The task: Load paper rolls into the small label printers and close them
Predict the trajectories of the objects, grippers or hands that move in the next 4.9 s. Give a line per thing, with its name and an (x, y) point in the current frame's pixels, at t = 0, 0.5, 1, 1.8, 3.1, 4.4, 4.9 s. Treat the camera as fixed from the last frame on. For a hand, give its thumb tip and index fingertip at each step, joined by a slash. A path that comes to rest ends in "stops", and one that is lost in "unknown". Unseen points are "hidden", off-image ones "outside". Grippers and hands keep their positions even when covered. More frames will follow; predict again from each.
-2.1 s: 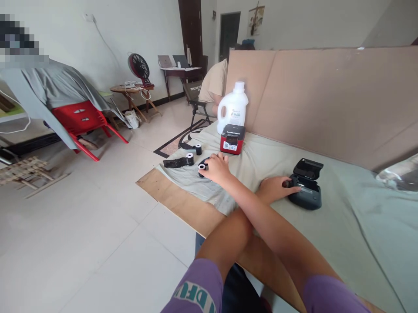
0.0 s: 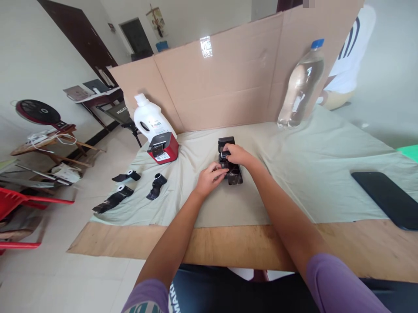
black label printer: (231, 165) (229, 161) (228, 160) (229, 164) (229, 167) (311, 137) (305, 137)
black paper roll with white core: (229, 165) (228, 169) (228, 171) (230, 174) (233, 179) (322, 148) (316, 146)
left hand: (224, 173)/(228, 170) (221, 170)/(225, 168) (221, 171)/(225, 170) (222, 177)/(226, 177) (226, 180)/(228, 163) (307, 151)/(311, 137) (275, 147)/(271, 129)
right hand: (229, 157)/(223, 152) (229, 157)/(228, 153) (230, 145)/(232, 143) (234, 157)/(233, 155) (236, 156)/(233, 155) (327, 122)/(313, 129) (326, 119)/(334, 113)

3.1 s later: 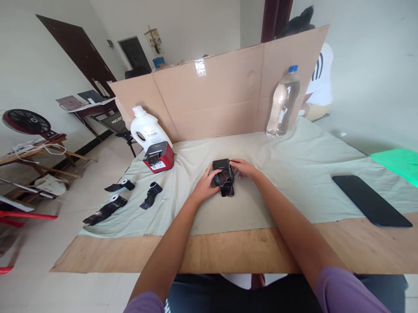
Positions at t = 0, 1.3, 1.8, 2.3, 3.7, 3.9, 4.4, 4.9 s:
black label printer: (223, 174) (294, 146) (291, 146) stops
red and black label printer: (159, 157) (159, 157) (159, 157) (159, 157) (222, 159) (222, 160) (223, 163) (223, 164)
black paper roll with white core: (227, 185) (304, 156) (300, 153) stops
left hand: (221, 187)/(222, 171) (293, 158)/(295, 145) (265, 154)/(260, 139) (144, 160)/(142, 160) (209, 170)/(207, 157) (210, 171)/(206, 159) stops
right hand: (229, 163)/(227, 163) (307, 132)/(296, 139) (306, 130)/(312, 124) (205, 162)/(206, 144) (218, 174)/(232, 147) (219, 177)/(233, 149) stops

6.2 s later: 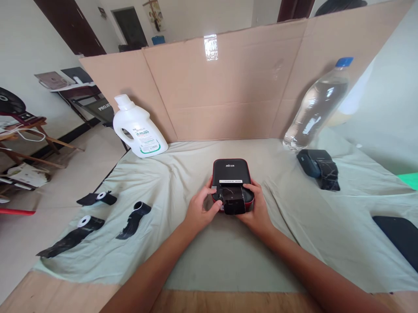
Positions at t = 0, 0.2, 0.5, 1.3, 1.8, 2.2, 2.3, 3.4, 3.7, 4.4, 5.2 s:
black paper roll with white core: (233, 200) (233, 199) (233, 200) (231, 196) (232, 198) (231, 199) (231, 198) (231, 194) (231, 194) (231, 194) (227, 187)
left hand: (219, 200)/(217, 194) (219, 195)/(214, 197) (218, 192)/(212, 196) (214, 197)/(216, 193) (212, 198)/(216, 191) (214, 201)/(220, 195) (213, 200)/(219, 195) (217, 203)/(218, 194) (216, 204)/(214, 193) (213, 202)/(211, 187) (228, 183)/(234, 181)

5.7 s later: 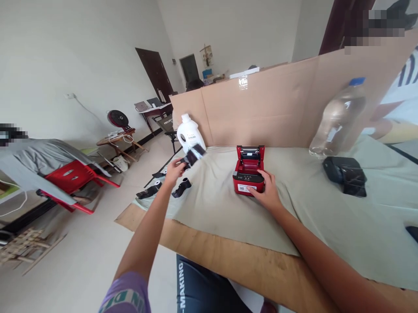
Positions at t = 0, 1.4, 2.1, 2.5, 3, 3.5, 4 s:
black paper roll with white core: (191, 158) (174, 183) stops
thin black paper roll: (183, 186) (248, 166) (248, 169) (248, 170) stops
left hand: (187, 164)/(186, 162) (250, 160)/(244, 157) (247, 167)/(249, 165) (250, 169)/(249, 172) (249, 176)/(250, 175) (247, 175)/(246, 177) (238, 171)/(241, 163)
right hand: (250, 187)/(257, 170) (269, 177)/(272, 167) (270, 177)/(271, 169) (272, 175)/(275, 167) (262, 150)/(263, 147) (264, 169)/(268, 160) (263, 172)/(263, 161)

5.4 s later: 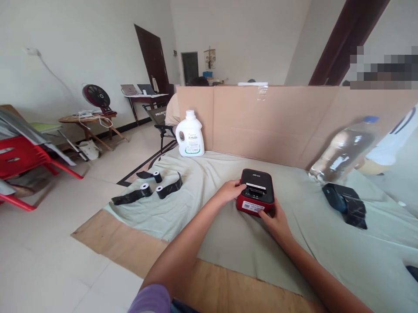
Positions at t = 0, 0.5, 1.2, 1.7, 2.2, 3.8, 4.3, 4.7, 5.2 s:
black label printer: (342, 199) (342, 199) (342, 199) (337, 194) (300, 195) (249, 204) stops
red and black label printer: (255, 193) (193, 159) stops
black paper roll with white core: (356, 214) (356, 214) (356, 214) hidden hidden (246, 212) (246, 213) (246, 214) (248, 216)
black paper roll with white core: (166, 190) (166, 190) (174, 184) (159, 186) (159, 197) stops
left hand: (245, 184)/(247, 184) (188, 151)/(190, 154) (172, 178)/(170, 171) (160, 193)/(158, 183) (189, 184)/(188, 177) (237, 200)/(242, 195) (238, 195)/(241, 196) (241, 197)/(240, 201) (242, 198)/(239, 200)
right hand: (257, 207)/(264, 190) (194, 165)/(198, 156) (243, 184)/(244, 175) (324, 193)/(344, 190) (291, 199)/(315, 190) (256, 192)/(262, 183) (261, 194)/(263, 185) stops

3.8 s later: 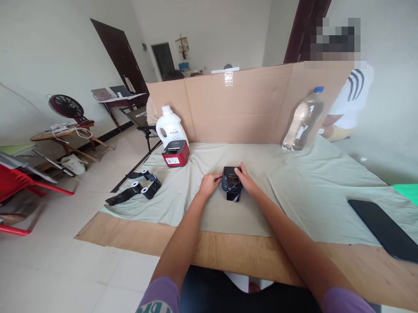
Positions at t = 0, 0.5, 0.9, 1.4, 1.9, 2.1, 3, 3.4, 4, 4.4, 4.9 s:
left hand: (221, 179)/(225, 174) (222, 175)/(225, 176) (224, 176)/(224, 179) (226, 177)/(223, 178) (228, 176)/(223, 178) (227, 176)/(223, 178) (224, 177)/(223, 178) (225, 176)/(223, 178) (224, 175)/(224, 175) (226, 173)/(226, 168) (226, 173)/(227, 165)

